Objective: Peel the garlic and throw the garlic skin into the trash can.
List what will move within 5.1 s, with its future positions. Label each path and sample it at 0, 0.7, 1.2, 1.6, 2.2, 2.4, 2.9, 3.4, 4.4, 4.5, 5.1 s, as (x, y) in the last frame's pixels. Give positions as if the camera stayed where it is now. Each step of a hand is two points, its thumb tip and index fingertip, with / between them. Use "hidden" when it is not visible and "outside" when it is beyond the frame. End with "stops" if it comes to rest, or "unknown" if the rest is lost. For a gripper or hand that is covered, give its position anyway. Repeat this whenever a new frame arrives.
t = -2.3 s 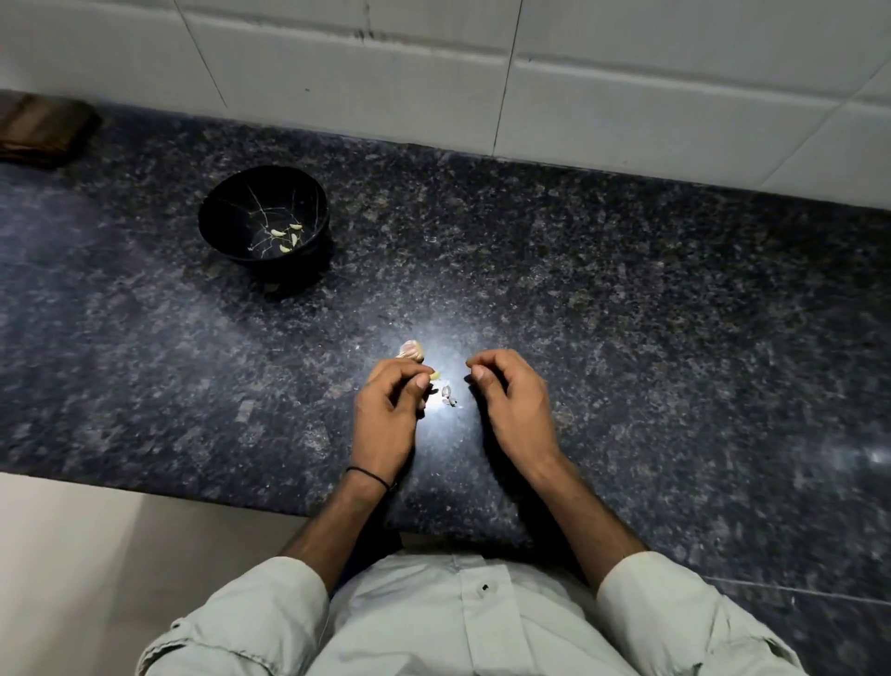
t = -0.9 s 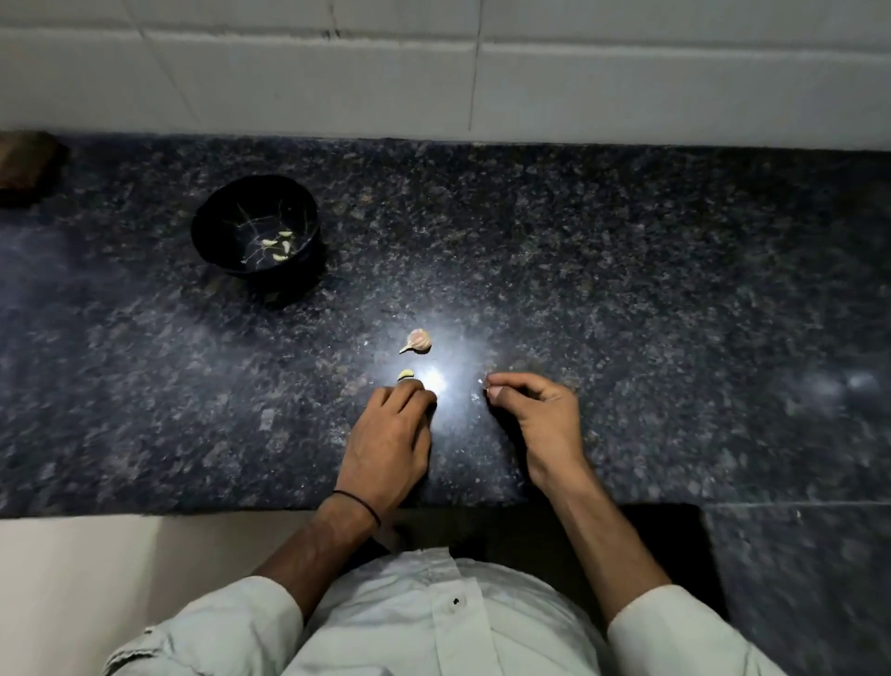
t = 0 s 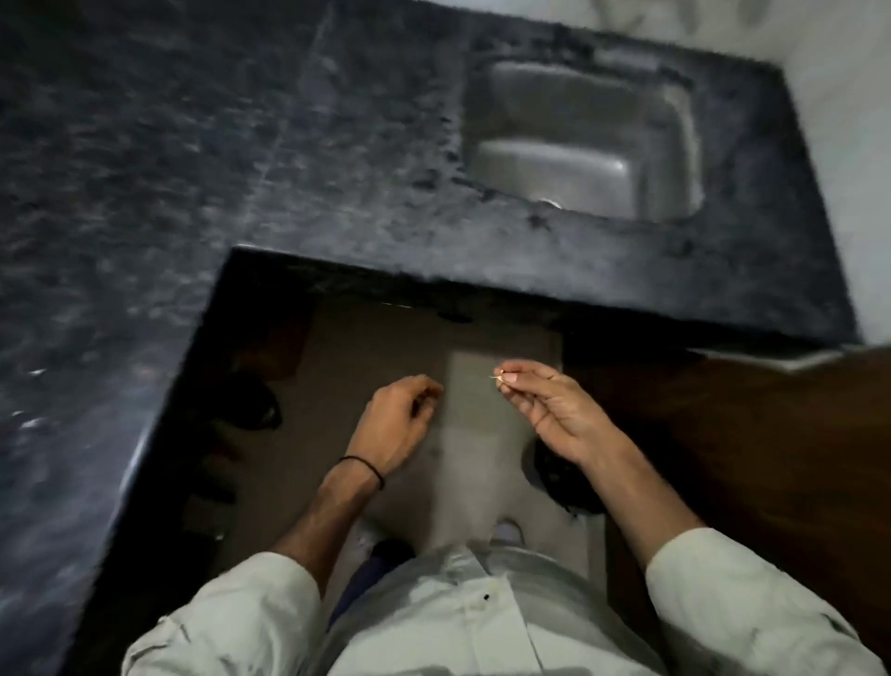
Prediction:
left hand: (429, 402)/(441, 392) (586, 467)/(597, 472) (555, 468)/(565, 469) (553, 467)/(565, 464) (441, 470)/(458, 460) (261, 478)/(280, 461) outside outside outside outside outside
right hand: (504, 382)/(502, 367) (625, 482)/(622, 474) (608, 483)/(600, 479) (601, 481)/(600, 473) (516, 439)/(502, 420) (344, 424)/(324, 410) outside outside outside outside outside

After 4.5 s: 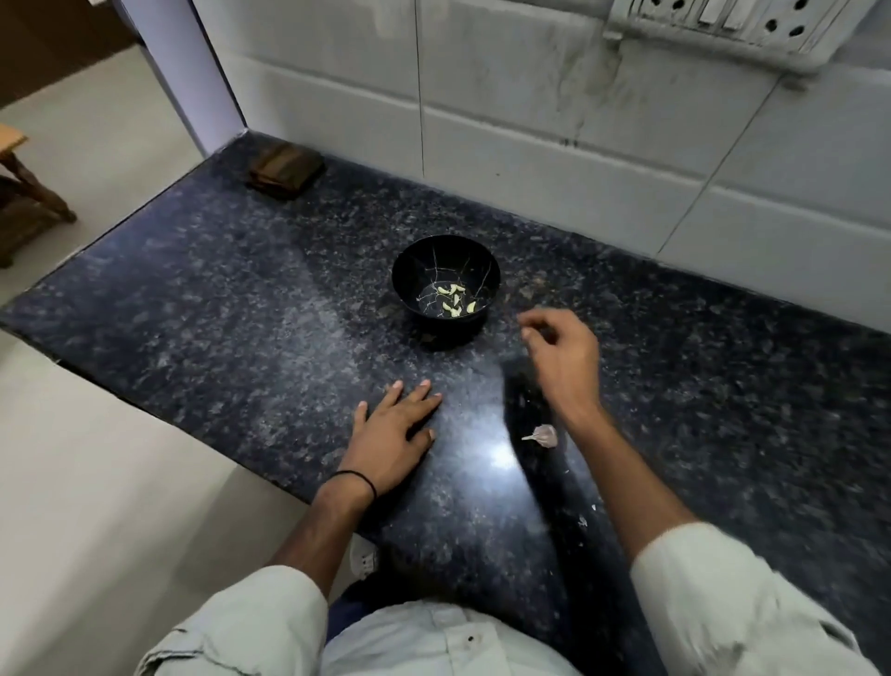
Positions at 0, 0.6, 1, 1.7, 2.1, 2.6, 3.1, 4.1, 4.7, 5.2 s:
garlic bulb with stem: (544, 435) (548, 446) (538, 443) (551, 435) (586, 428) (599, 419) (608, 399) (596, 421) (579, 418) (558, 430)
small garlic clove: hidden hidden hidden hidden hidden hidden hidden hidden (626, 428) (597, 465)
left hand: (432, 427)/(441, 387) (495, 448)/(508, 439) (526, 440)/(538, 436) (541, 435)/(547, 418) (574, 436)/(579, 411) (592, 427)/(597, 405) (601, 422)/(605, 396) (592, 431)/(592, 411) (574, 422)/(580, 402) (552, 434)/(561, 421)
right hand: (528, 331)/(519, 320) (538, 454)/(544, 428) (532, 456)/(551, 419) (557, 444)/(567, 423) (622, 442)/(610, 434) (618, 433)/(614, 423) (614, 411)/(614, 391) (622, 423)/(605, 416) (623, 439)/(620, 432) (601, 475)/(593, 472)

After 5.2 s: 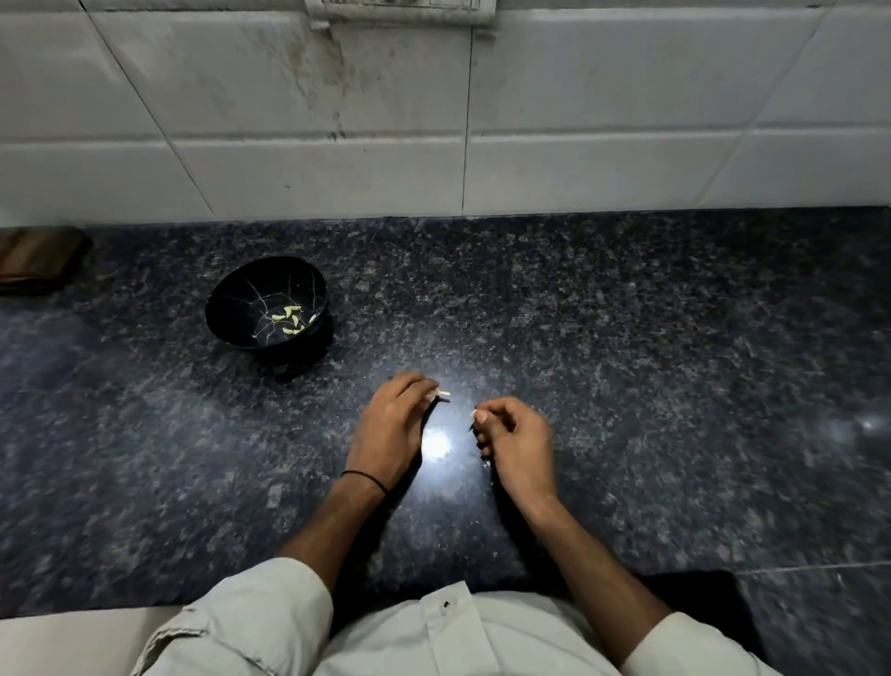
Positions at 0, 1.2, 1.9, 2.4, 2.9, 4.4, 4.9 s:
small garlic clove: (476, 408) (460, 431) (459, 427) (452, 424) (454, 433) (451, 430) (449, 426)
left hand: (429, 401)/(433, 386) (453, 434)/(458, 424) (453, 432)/(457, 423) (442, 428)/(452, 420) (443, 432)/(458, 427) (441, 427)/(458, 426) (440, 426)/(445, 425)
right hand: (483, 415)/(474, 416) (470, 430)/(462, 433) (464, 423)/(460, 431) (471, 425)/(467, 436) (456, 433)/(458, 430) (460, 424)/(458, 439) (463, 414)/(471, 441)

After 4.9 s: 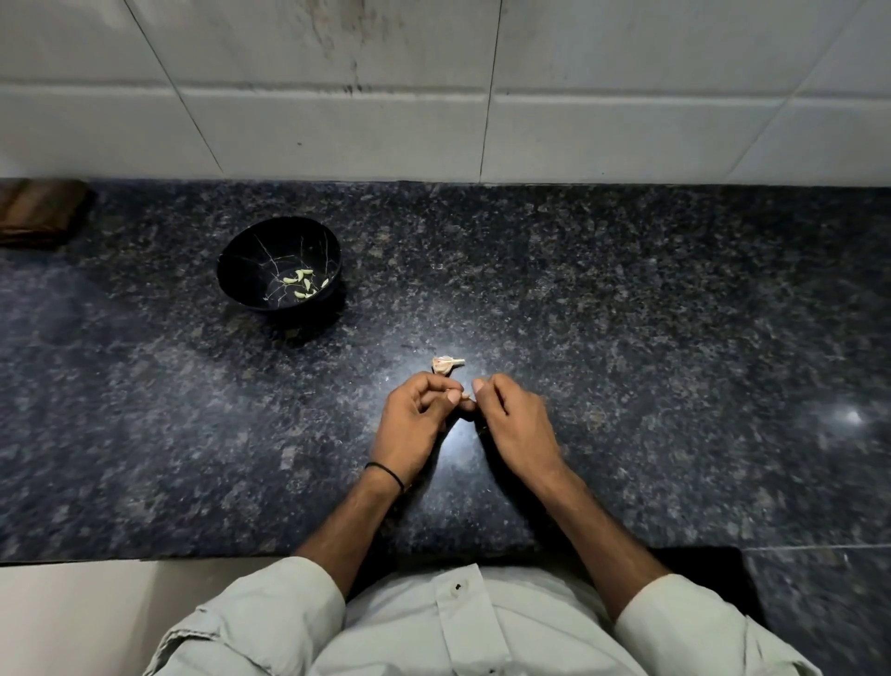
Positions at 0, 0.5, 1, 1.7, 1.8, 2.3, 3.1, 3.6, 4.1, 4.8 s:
left hand: (454, 395)/(459, 394) (460, 390)/(466, 407) (460, 393)/(470, 402) (460, 395)/(459, 412) (457, 396)/(457, 413) (458, 396)/(463, 410) (452, 396)/(459, 417) (460, 399)/(464, 406) (462, 397)/(468, 404) (462, 394)/(468, 398)
right hand: (479, 384)/(486, 411) (472, 401)/(472, 407) (471, 393)/(473, 398) (475, 392)/(477, 402) (467, 390)/(473, 402) (475, 397)/(472, 393) (475, 396)/(471, 397) (480, 392)/(478, 397) (478, 395)/(476, 402) (475, 394)/(475, 394)

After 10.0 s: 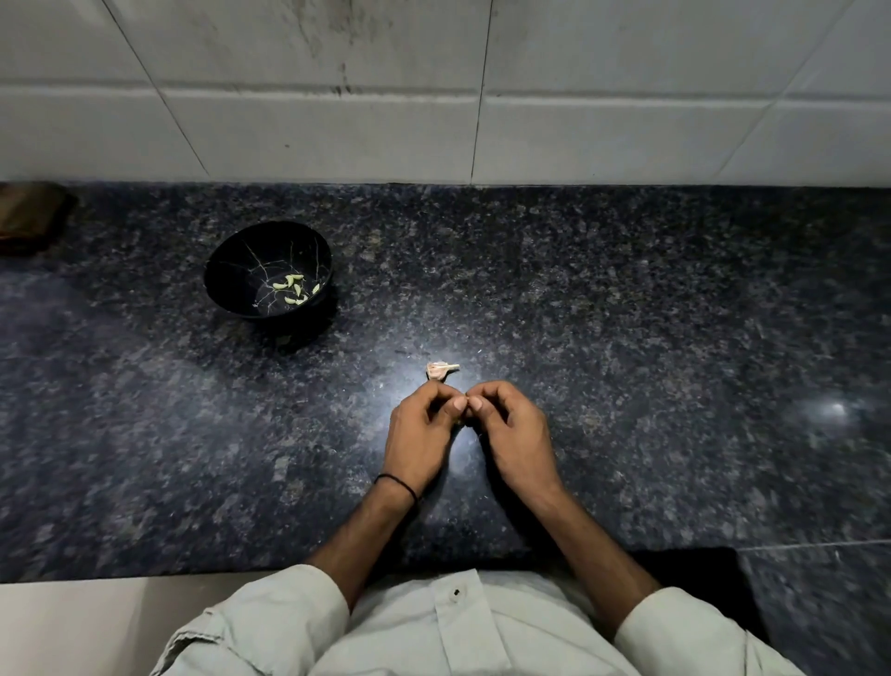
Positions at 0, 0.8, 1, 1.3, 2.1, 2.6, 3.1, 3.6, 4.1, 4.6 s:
small garlic clove: hidden hidden hidden (466, 398) (450, 401) (436, 403) (423, 406) stops
left hand: (463, 399)/(466, 406) (463, 389)/(470, 404) (460, 389)/(471, 406) (460, 388)/(473, 409) (443, 388)/(451, 395) (423, 401)/(437, 395) (392, 410)/(420, 392) (421, 441)/(414, 408) stops
right hand: (477, 400)/(469, 400) (474, 396)/(464, 395) (473, 395)/(465, 396) (479, 394)/(469, 400) (489, 397)/(479, 396) (518, 400)/(495, 393) (513, 405)/(488, 380) (487, 435)/(465, 421) (508, 444)/(484, 403) (460, 440)/(439, 422)

